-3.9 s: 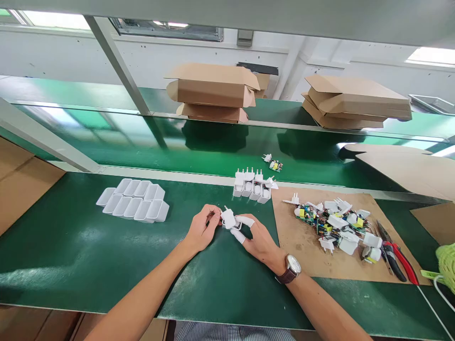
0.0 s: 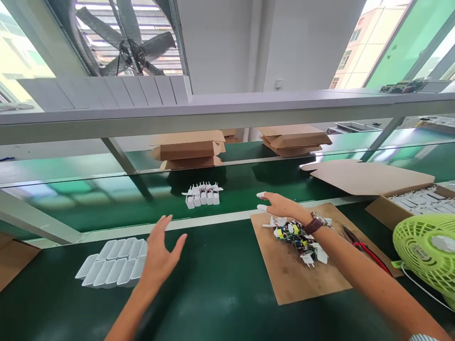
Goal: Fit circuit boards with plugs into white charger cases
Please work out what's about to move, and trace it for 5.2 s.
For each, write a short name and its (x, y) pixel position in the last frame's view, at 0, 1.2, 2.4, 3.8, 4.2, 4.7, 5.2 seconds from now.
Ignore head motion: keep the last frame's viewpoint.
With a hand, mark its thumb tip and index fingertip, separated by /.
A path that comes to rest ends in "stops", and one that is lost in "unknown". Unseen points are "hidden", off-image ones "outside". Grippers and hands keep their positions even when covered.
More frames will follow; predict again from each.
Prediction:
white charger case: hidden (211, 248) (207, 252) (210, 261) stops
circuit board with white plug: hidden (256, 245) (231, 261) (223, 262) stops
left hand: (183, 233)/(172, 217) (214, 255)/(212, 259) (210, 259)/(210, 259) (221, 267)/(211, 252) stops

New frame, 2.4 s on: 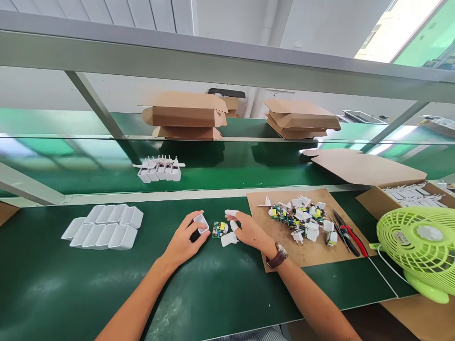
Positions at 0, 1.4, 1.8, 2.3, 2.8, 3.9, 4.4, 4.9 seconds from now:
white charger case: (201, 224) (204, 232) (205, 234) (205, 234) (206, 235) (204, 235) (202, 227) (201, 221)
circuit board with white plug: (225, 233) (219, 234) (215, 234) (216, 234) (216, 234) (215, 234) (207, 229) (200, 225)
left hand: (205, 230)/(205, 230) (214, 238)/(205, 224) stops
right hand: (233, 223)/(223, 213) (226, 240)/(220, 222) (226, 241)/(219, 221) (226, 242)/(218, 222) (227, 242)/(217, 223) (228, 243)/(217, 227) (216, 249)/(222, 238) (211, 237)/(211, 231)

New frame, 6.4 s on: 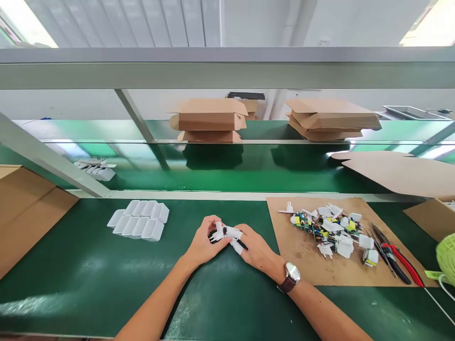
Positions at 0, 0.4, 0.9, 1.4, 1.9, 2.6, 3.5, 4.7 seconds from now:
white charger case: (217, 232) (232, 232) (235, 233) (235, 234) (235, 235) (226, 232) (226, 232) (214, 221)
circuit board with white plug: (219, 230) (232, 221) (233, 222) (233, 222) (234, 222) (234, 232) (235, 232) (201, 223)
metal tweezers: (384, 256) (384, 256) (384, 256) (384, 256) (384, 256) (384, 256) (397, 250) (249, 246)
left hand: (229, 237)/(221, 223) (240, 248)/(226, 215) (240, 245)/(226, 217) (240, 245)/(228, 219) (239, 246)/(229, 220) (232, 236)/(224, 216) (235, 238)/(231, 232) (209, 217)/(215, 215)
right hand: (235, 241)/(227, 231) (241, 228)/(233, 223) (239, 230)/(230, 226) (239, 230)/(231, 228) (240, 230)/(231, 225) (240, 240)/(228, 234) (401, 234)/(395, 236) (235, 240)/(227, 231)

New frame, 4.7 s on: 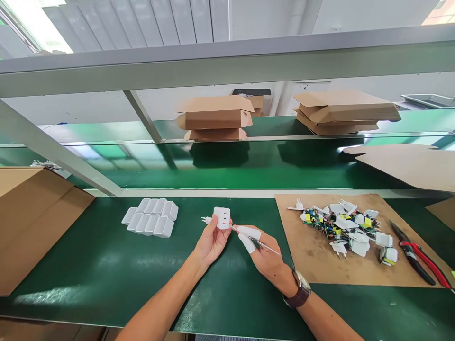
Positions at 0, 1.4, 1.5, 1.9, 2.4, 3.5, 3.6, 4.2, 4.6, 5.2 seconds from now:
metal tweezers: (257, 242) (256, 247) (258, 245) (262, 227) (259, 236) (258, 243) (257, 242) (260, 240) (259, 236) (261, 228)
left hand: (216, 215)/(223, 213) (224, 217)/(223, 210) stops
right hand: (243, 237)/(235, 228) (245, 238)/(234, 229) (246, 237)/(235, 228) (245, 226)/(237, 228) (247, 233)/(236, 227) (245, 236)/(236, 230) (245, 235)/(236, 229) (245, 233)/(236, 227) (245, 232)/(237, 226) (242, 229)/(237, 223)

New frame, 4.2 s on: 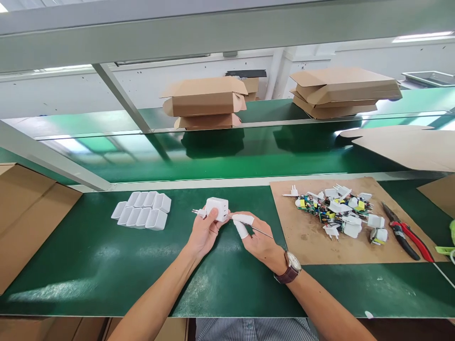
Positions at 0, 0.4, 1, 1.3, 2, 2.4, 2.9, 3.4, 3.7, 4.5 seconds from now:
metal tweezers: (253, 228) (253, 225) (254, 216) (255, 216) (250, 230) (252, 230) (252, 230) (253, 229) (257, 216) (255, 225)
left hand: (217, 207)/(216, 200) (218, 207)/(218, 204) (220, 207)/(222, 207) (221, 208)/(223, 207) (220, 208)/(218, 204) stops

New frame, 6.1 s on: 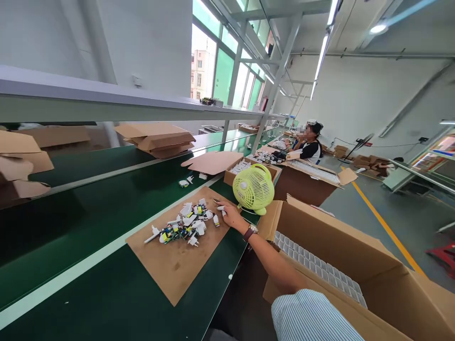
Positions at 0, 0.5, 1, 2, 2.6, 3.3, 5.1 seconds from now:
white charger case: hidden outside outside outside (106, 265) (100, 272) (102, 263)
metal tweezers: (221, 206) (215, 210) (212, 211) (203, 216) hidden hidden hidden
circuit board with white plug: (203, 176) (203, 176) (203, 176) (203, 176) (203, 176) (170, 194) hidden
circuit board with white plug: (186, 181) (186, 181) (186, 181) (186, 181) (186, 181) (186, 181) (157, 192)
right hand: (219, 213)/(212, 212) (220, 217)/(216, 216) (195, 220)/(186, 216) (43, 297)/(24, 297) (176, 208)/(166, 203) (154, 195)/(156, 190) (149, 187)/(151, 182)

